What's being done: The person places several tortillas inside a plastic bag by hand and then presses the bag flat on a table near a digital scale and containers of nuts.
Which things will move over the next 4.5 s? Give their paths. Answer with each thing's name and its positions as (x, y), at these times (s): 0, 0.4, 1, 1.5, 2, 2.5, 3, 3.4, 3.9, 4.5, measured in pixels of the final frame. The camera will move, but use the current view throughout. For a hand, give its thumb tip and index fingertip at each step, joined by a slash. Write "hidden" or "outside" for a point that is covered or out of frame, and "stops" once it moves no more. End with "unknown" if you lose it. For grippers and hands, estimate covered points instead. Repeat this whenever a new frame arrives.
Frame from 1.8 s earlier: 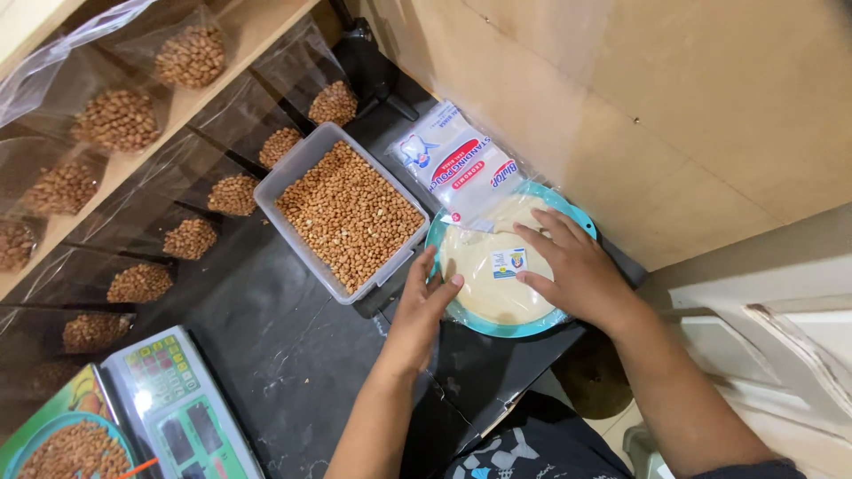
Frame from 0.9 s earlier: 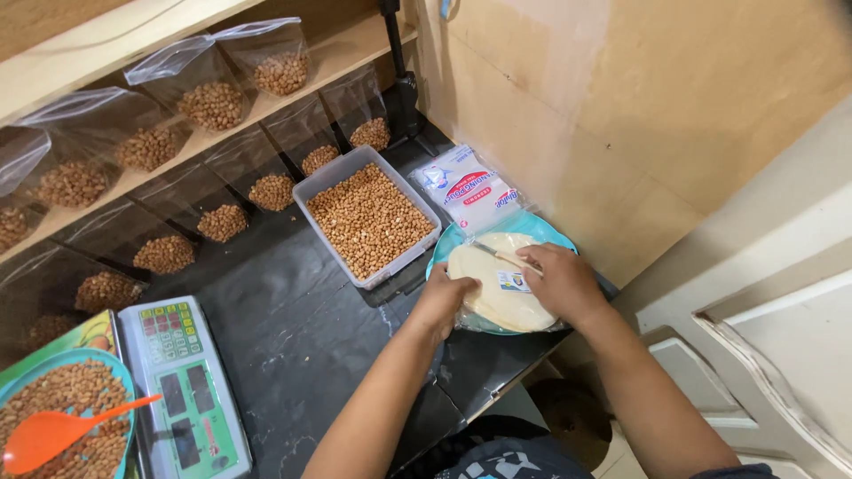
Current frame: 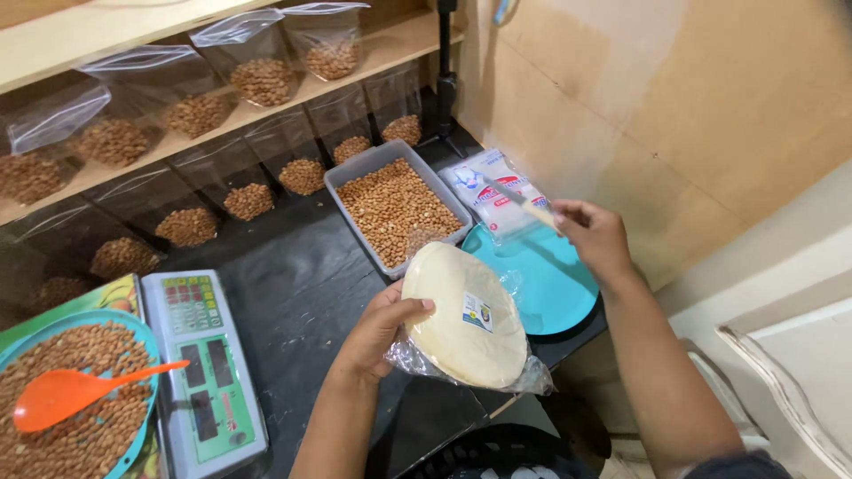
clear plastic bag of tortillas: (463, 315) (388, 321) (341, 369) (304, 301) (288, 261) (294, 244) (297, 249) (302, 253) (302, 249) (310, 246)
knife with cream handle: (519, 201) (496, 188) stops
left hand: (429, 304)/(443, 283) (343, 324)/(359, 297) (290, 386)/(308, 360) (266, 335)/(279, 311) (267, 294)/(269, 276) (275, 281)/(276, 265) (272, 278)/(272, 267) (267, 283)/(269, 269) (271, 283)/(275, 266) (278, 283)/(277, 266)
right hand: (557, 217)/(554, 207) (438, 277)/(440, 246) (396, 353)/(394, 327) (356, 287)/(351, 238) (327, 250)/(316, 213) (328, 233)/(326, 199) (338, 239)/(345, 201) (347, 244)/(346, 213) (344, 231)/(343, 205) (358, 217)/(352, 204)

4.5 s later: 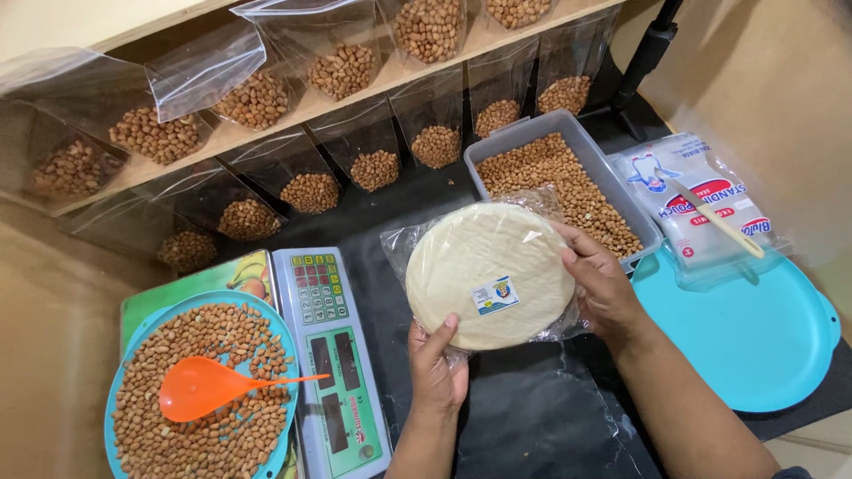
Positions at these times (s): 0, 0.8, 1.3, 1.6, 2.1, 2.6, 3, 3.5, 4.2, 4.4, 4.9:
clear plastic bag of tortillas: (490, 275) (463, 300) (466, 303) (474, 302) (474, 310) (448, 298) (437, 299) (438, 297) (440, 298) (443, 299) (450, 297)
left hand: (451, 317)/(444, 289) (401, 318)/(444, 286) (404, 348)/(428, 300) (417, 347)/(442, 299) (428, 343)/(453, 305) (402, 333)/(429, 293) (401, 330)/(423, 290) (402, 330)/(423, 288) (404, 333)/(423, 290) (407, 333)/(428, 291) (413, 335)/(435, 291)
right hand: (564, 253)/(543, 226) (489, 356)/(471, 349) (552, 298)/(531, 229) (537, 291)/(534, 237) (495, 350)/(500, 260) (495, 360)/(489, 286) (499, 353)/(495, 300) (511, 314)/(509, 305) (521, 307)/(520, 299) (526, 297)/(526, 288) (547, 260)/(549, 255)

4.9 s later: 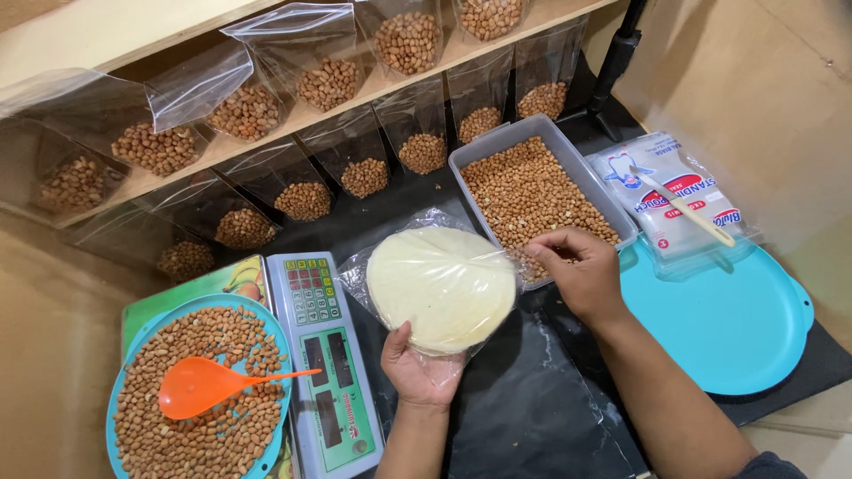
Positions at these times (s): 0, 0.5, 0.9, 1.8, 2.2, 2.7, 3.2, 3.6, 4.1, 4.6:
clear plastic bag of tortillas: (441, 289) (441, 286) (452, 288) (475, 290) (474, 289) (474, 288) (478, 287) (481, 288) stops
left hand: (405, 326)/(426, 285) (409, 328)/(428, 287) (415, 330)/(433, 288) (428, 319)/(454, 288) (431, 323)/(456, 291) (442, 336)/(459, 299) (441, 334)/(457, 298) (439, 330)/(458, 297) (440, 331)/(462, 298) (446, 338)/(464, 304)
right hand: (533, 249)/(535, 244) (507, 283)/(511, 251) (520, 268)/(524, 263) (555, 238)/(558, 235) (565, 246)/(575, 230) (518, 263)/(527, 230) (535, 249)/(541, 248) (556, 231)/(562, 231) (560, 237)/(570, 211) (537, 245)/(542, 240)

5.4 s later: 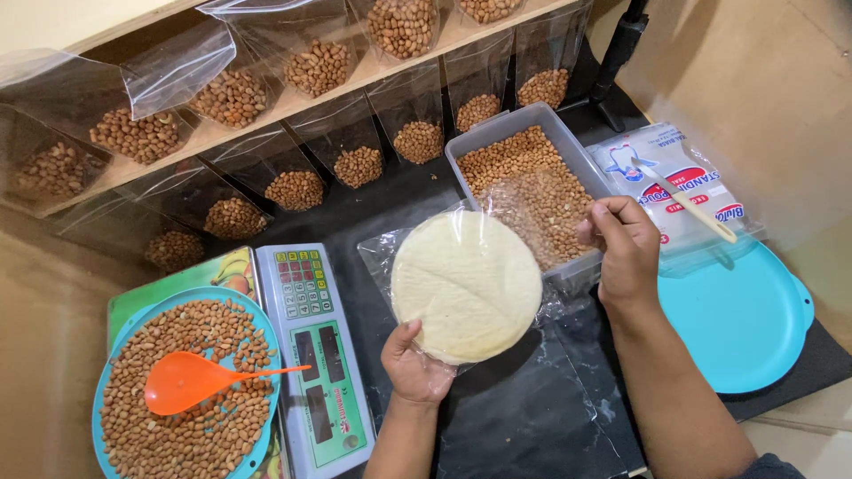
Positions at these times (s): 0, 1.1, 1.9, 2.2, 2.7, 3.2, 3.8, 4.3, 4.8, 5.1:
left hand: (413, 323)/(440, 287) (419, 334)/(438, 290) (396, 338)/(422, 290) (400, 339)/(424, 290) (404, 319)/(431, 283) (445, 311)/(397, 279) (476, 321)/(462, 292) stops
right hand: (600, 206)/(593, 212) (543, 264)/(536, 246) (545, 266)/(543, 243) (543, 267)/(530, 252) (548, 261)/(541, 263) (543, 264)/(520, 251) (505, 298)/(499, 261) (499, 288)/(502, 260) (497, 288)/(498, 264) (498, 294)/(488, 271)

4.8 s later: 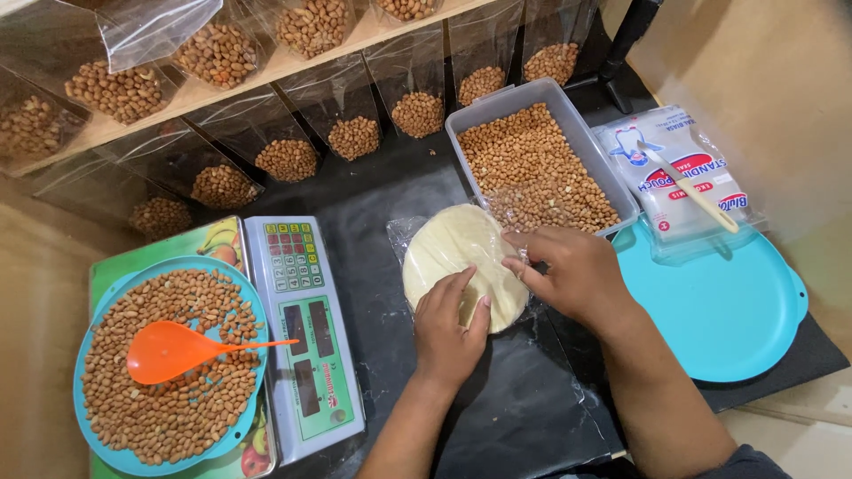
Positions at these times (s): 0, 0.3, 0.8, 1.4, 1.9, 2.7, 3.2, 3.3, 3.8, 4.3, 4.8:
thin stack of tortillas: hidden hidden hidden hidden hidden hidden hidden hidden (475, 264) (520, 238) (693, 164)
left hand: (486, 300)/(473, 267) (487, 301)/(474, 267) (488, 302)/(476, 269) (484, 298)/(472, 266) (484, 297)/(471, 267) (484, 296)/(471, 266) (483, 297)/(471, 265) (483, 297)/(471, 266) (472, 287)/(454, 256) (474, 286)/(439, 248) (467, 277)/(440, 241)
right hand: (507, 264)/(509, 239) (507, 270)/(498, 245) (505, 273)/(510, 258) (513, 253)/(516, 251) (516, 257)/(518, 248) (515, 262)/(522, 222) (496, 280)/(495, 263) (492, 283)/(491, 271) (506, 254)/(506, 242) (567, 208)/(567, 200) (763, 185)/(781, 179)

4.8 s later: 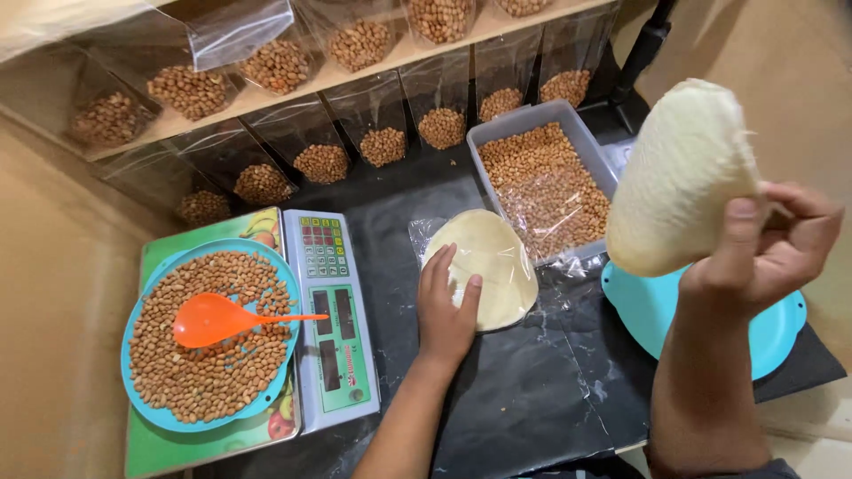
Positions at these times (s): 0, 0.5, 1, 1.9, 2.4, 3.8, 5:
clear plastic bag of tortillas: (482, 269) (491, 301) stops
thin stack of tortillas: (682, 180) (497, 243) (496, 252) (492, 259) (493, 267) (483, 265) (498, 268)
left hand: (478, 277)/(454, 245) (394, 257)/(451, 239) (457, 275)/(450, 246) (451, 273)/(457, 254) (454, 273)/(460, 258) (423, 282)/(452, 256) (459, 283)/(462, 263)
right hand: (741, 199)/(756, 194) (541, 197)/(541, 185) (533, 227)/(528, 198) (536, 239)/(531, 194) (527, 248)/(520, 226) (538, 265)/(526, 249) (538, 254)/(532, 229)

